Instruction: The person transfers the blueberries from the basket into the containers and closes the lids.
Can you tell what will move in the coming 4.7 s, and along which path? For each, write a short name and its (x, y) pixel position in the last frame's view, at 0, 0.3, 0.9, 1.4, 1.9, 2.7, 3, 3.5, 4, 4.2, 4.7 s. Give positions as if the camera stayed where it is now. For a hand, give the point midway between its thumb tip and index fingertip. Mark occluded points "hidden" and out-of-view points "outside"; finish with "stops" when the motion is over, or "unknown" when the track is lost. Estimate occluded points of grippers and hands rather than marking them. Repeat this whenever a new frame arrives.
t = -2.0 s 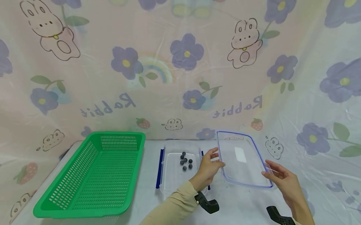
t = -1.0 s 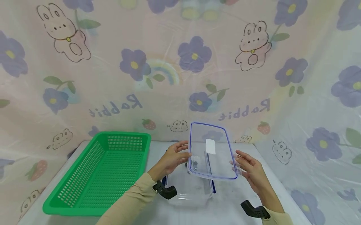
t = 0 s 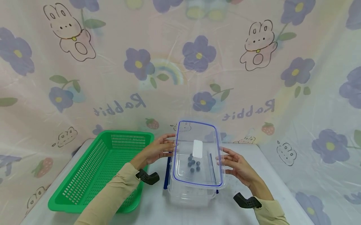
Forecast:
clear plastic lid with blue rim: (197, 153) (194, 155) (194, 160) (194, 159) (192, 160) (194, 133) (198, 137) (195, 148) (194, 158) (194, 160) (193, 161)
left hand: (177, 141) (174, 135) (173, 136) (175, 133) (175, 123) (173, 126) (174, 136) (181, 159) (180, 179) (181, 184) (179, 185)
right hand: (223, 155) (219, 157) (220, 144) (221, 130) (219, 127) (222, 132) (226, 142) (224, 162) (221, 182) (220, 186) (218, 187)

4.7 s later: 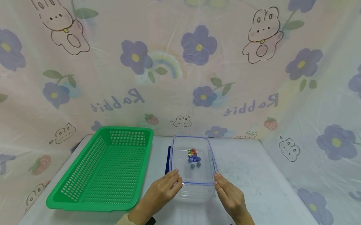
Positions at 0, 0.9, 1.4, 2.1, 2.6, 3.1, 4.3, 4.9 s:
left hand: (179, 184) (178, 185) (178, 189) (179, 192) (172, 168) (168, 166) (171, 165) (172, 164)
right hand: (219, 186) (211, 189) (211, 192) (208, 193) (216, 175) (220, 174) (215, 169) (215, 169)

